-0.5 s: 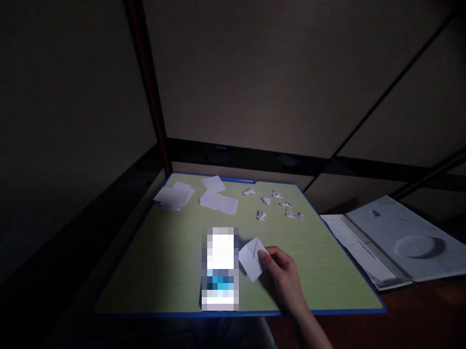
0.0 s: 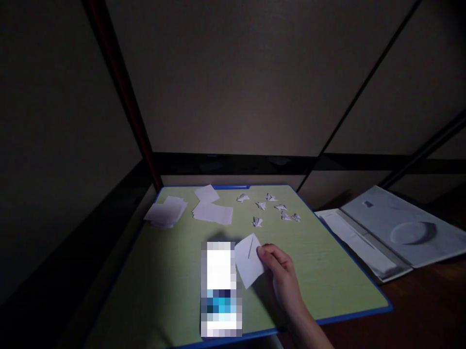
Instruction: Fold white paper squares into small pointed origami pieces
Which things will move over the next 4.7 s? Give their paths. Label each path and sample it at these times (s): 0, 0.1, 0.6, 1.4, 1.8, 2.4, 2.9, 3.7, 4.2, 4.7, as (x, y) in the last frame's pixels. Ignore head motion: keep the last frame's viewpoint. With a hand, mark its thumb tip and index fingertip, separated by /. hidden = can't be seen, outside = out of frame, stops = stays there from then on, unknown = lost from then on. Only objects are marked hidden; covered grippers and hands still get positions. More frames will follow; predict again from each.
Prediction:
white paper square with creases: (248, 260) (246, 253) (216, 218) (209, 231) (217, 224) (221, 231) (226, 233) (222, 227) (219, 225) (218, 222)
right hand: (259, 250)/(259, 260) (257, 242)/(257, 252) (226, 211)/(225, 219) (222, 233)/(215, 231) (224, 221)/(228, 224) (222, 221)/(225, 228) (224, 220)/(227, 225) (225, 220)/(230, 224) (226, 218)/(232, 205) (228, 217)/(235, 207)

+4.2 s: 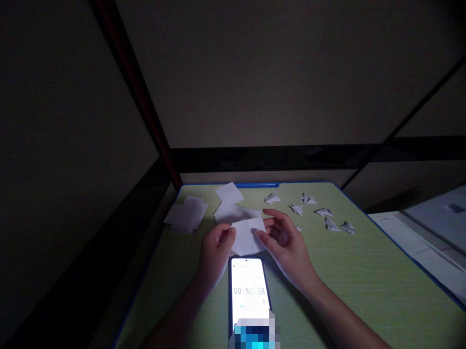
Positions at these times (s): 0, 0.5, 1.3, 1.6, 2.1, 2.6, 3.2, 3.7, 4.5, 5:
white paper square with creases: (248, 238) (246, 234) (249, 238) (245, 239) (241, 241) (241, 243) (244, 245) (247, 250) (247, 255) (250, 260)
left hand: (237, 230)/(236, 236) (239, 229)/(237, 234) (239, 231)/(238, 236) (239, 229)/(239, 233) (235, 229)/(237, 233) (237, 228)/(239, 232) (241, 231)/(244, 235) (244, 234)/(246, 236) (247, 234)/(249, 237) (248, 237)/(250, 237)
right hand: (257, 231)/(264, 213) (260, 229)/(268, 215) (253, 235)/(253, 236) (256, 241)/(248, 225) (252, 252)/(238, 242) (250, 255)/(238, 242) (245, 243)/(247, 248) (245, 242)/(248, 254) (243, 247)/(249, 256) (247, 248)/(253, 260)

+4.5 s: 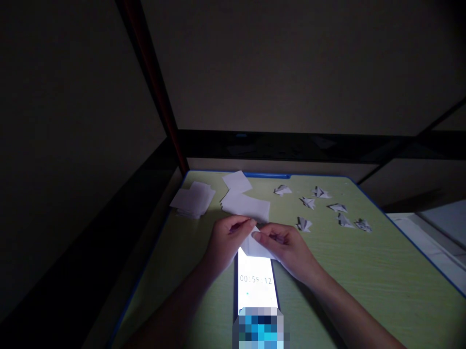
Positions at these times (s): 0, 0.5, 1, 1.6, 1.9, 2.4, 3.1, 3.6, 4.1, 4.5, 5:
white paper square with creases: (256, 244) (259, 249) (257, 247) (252, 240) (252, 239) (247, 228) (247, 228) (257, 242) (261, 247) (263, 249) (262, 252)
left hand: (256, 223)/(258, 226) (258, 226)/(260, 226) (257, 226)/(256, 229) (256, 223)/(251, 231) (256, 223)/(252, 232) (244, 214)/(241, 224) (241, 212)/(237, 226) (254, 225)/(253, 231) (261, 228)/(259, 230) stops
right hand: (253, 236)/(257, 246) (257, 237)/(261, 250) (254, 237)/(261, 248) (256, 234)/(258, 247) (256, 235)/(257, 246) (268, 256)/(269, 233) (270, 322)/(270, 273) (267, 244)/(268, 227) (258, 234)/(266, 238) (263, 236)/(267, 243) (261, 238)/(265, 244)

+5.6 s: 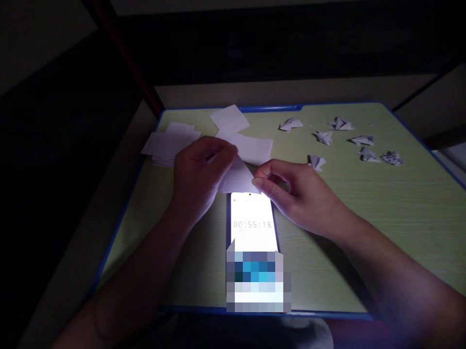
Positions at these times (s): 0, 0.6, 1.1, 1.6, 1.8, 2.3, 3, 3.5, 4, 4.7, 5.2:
white paper square with creases: (239, 177) (240, 180) (241, 183) (236, 178) (242, 168) (240, 157) (232, 147) (243, 158) (240, 158) (237, 156) (232, 153)
left hand: (234, 150)/(232, 155) (239, 155)/(239, 160) (238, 155)/(237, 158) (236, 146)/(232, 157) (245, 155)/(242, 163) (240, 148)/(238, 157) (235, 148)/(229, 151) (252, 161)/(244, 164) (246, 160)/(242, 163) (244, 157)/(239, 159) (235, 152)/(229, 155)
right hand: (252, 181)/(257, 191) (251, 178)/(254, 180) (250, 184)/(266, 195) (249, 182)/(266, 192) (253, 174)/(267, 185) (259, 170)/(272, 183) (269, 258)/(271, 209) (342, 184)/(349, 169) (268, 261)/(265, 213) (273, 259)/(265, 215) unknown

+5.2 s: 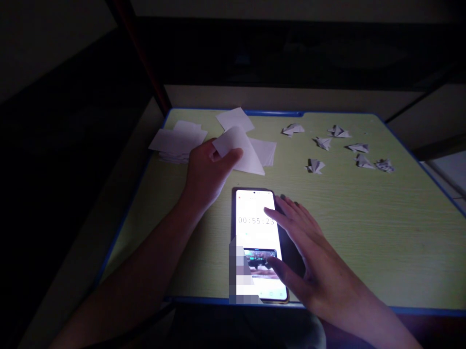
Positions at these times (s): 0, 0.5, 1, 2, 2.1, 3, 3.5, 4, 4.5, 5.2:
white paper square with creases: (240, 151) (242, 151) (246, 152) (244, 154) (244, 154) (245, 155) (245, 155) (245, 155) (246, 157) (266, 174)
left hand: (243, 150)/(236, 153) (244, 152)/(238, 153) (249, 153)/(243, 154) (251, 155)/(244, 160) (250, 155)/(243, 160) (253, 153)/(244, 162) (255, 152)/(244, 163) (255, 154)/(244, 164) (254, 159)/(248, 163) (267, 177)/(265, 176)

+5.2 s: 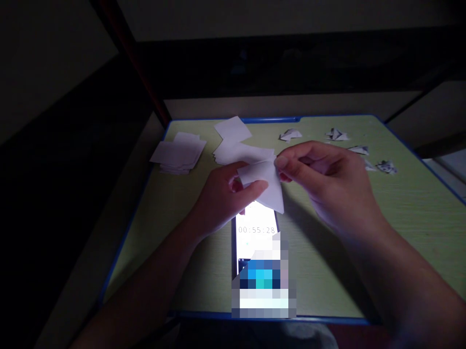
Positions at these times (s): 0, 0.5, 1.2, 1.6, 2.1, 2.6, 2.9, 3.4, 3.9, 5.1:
white paper square with creases: (265, 184) (272, 188) (263, 185) (255, 192) (237, 184) (237, 173) (247, 176) (256, 169) (270, 175) (262, 170)
left hand: (267, 187)/(264, 186) (265, 183)/(268, 181) (259, 168)/(254, 176) (257, 169)/(255, 173) (227, 155)/(224, 162) (224, 150)/(224, 155) (239, 157)/(237, 162) (253, 165)/(248, 164) (256, 171)/(250, 171) (247, 166)/(241, 174)
right hand: (276, 163)/(278, 169) (283, 165)/(286, 172) (267, 169)/(273, 181) (254, 185)/(268, 193) (253, 189)/(263, 201) (259, 191)/(261, 172) (258, 193)/(256, 174) (275, 165)/(271, 169) (279, 159)/(278, 163) (271, 171)/(273, 170)

